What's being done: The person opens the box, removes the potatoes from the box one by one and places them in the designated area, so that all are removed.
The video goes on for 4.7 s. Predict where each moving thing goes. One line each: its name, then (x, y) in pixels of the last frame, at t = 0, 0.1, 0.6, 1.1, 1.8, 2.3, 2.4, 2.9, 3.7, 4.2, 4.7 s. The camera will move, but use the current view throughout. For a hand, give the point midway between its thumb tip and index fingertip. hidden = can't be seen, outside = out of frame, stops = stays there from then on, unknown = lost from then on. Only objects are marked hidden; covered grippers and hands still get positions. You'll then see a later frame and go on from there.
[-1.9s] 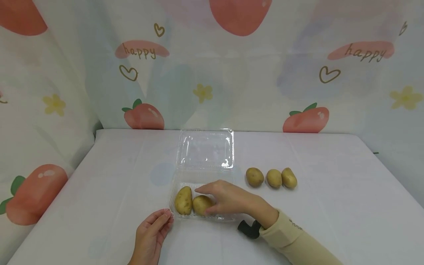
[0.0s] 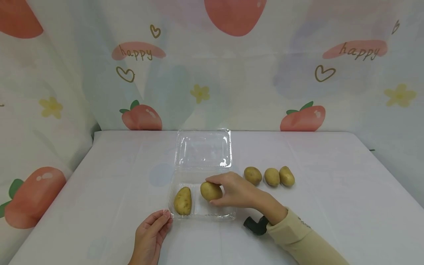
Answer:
round yellow potato: (211, 191) (213, 191) (224, 187) (233, 185) (246, 187) (252, 192) (253, 192) (255, 195) stops
right hand: (216, 192) (218, 191) (229, 187) (238, 185) (251, 189) (256, 192) (257, 192) (259, 196) stops

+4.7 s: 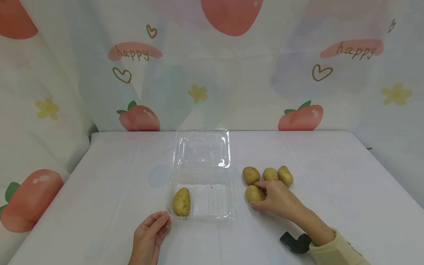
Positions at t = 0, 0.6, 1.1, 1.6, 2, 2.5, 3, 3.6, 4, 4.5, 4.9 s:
right hand: (260, 196) (260, 197) (259, 198) (259, 195) (259, 192) (256, 192) (241, 185) (225, 185) (216, 189) (207, 193) (200, 195)

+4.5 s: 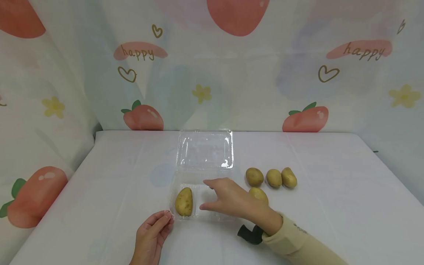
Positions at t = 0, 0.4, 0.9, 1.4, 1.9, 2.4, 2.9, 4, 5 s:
large oblong yellow potato: (184, 202) (184, 202) (184, 202) (184, 202) (184, 202) (184, 202) (185, 201) (198, 193) (226, 187)
right hand: (210, 194) (203, 195) (197, 197) (193, 197) (191, 198) (191, 203) (192, 202) (206, 194) (233, 186)

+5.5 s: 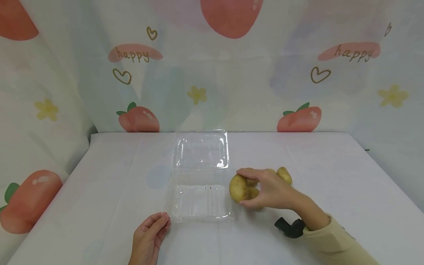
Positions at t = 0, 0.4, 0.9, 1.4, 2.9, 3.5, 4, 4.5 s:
large oblong yellow potato: (239, 188) (252, 191) (267, 193) (274, 197) (275, 205) stops
right hand: (246, 188) (257, 190) (274, 192) (280, 195) (279, 204) (279, 202) (286, 199) (286, 196)

